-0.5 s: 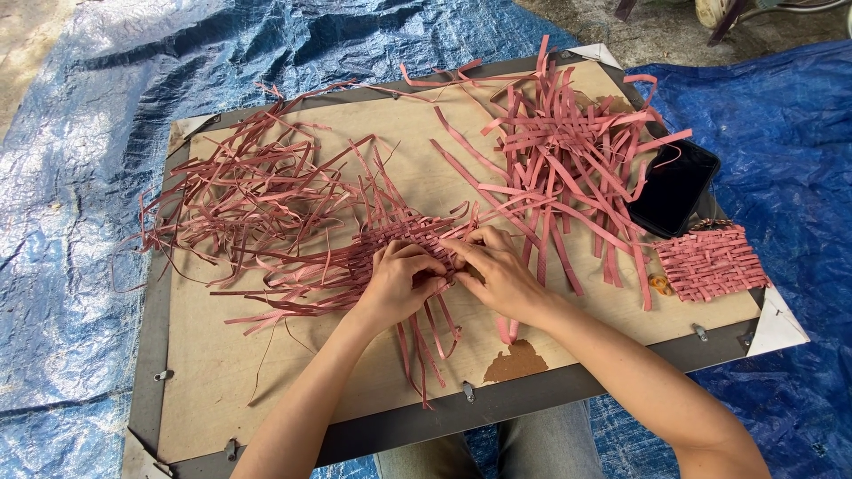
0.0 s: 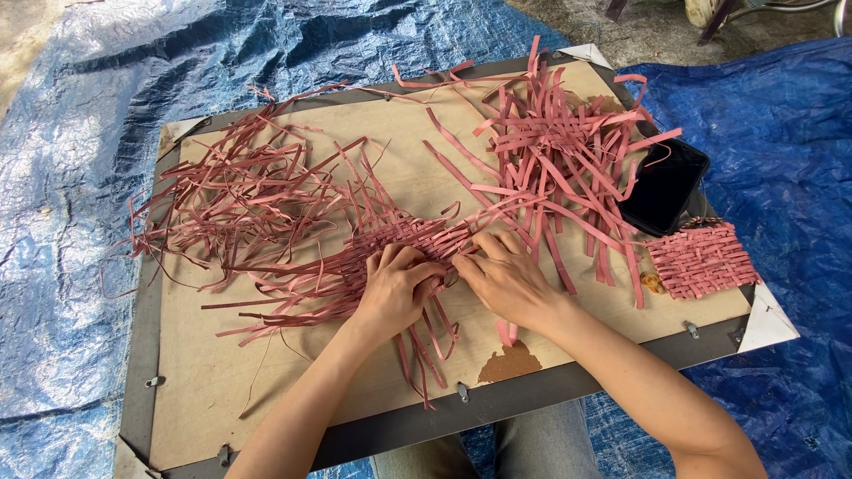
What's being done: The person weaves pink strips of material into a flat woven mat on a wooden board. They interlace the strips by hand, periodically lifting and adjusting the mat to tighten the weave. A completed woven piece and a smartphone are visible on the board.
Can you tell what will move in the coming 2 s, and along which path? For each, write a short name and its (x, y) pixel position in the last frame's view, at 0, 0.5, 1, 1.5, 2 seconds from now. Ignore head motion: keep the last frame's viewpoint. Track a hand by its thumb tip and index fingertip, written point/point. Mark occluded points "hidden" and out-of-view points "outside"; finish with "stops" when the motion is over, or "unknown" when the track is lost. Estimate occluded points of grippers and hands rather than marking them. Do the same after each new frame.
right hand: (469, 266)/(458, 256) (475, 266)/(468, 258) (477, 259)/(474, 252) (456, 194)/(463, 195) (430, 229)/(437, 233)

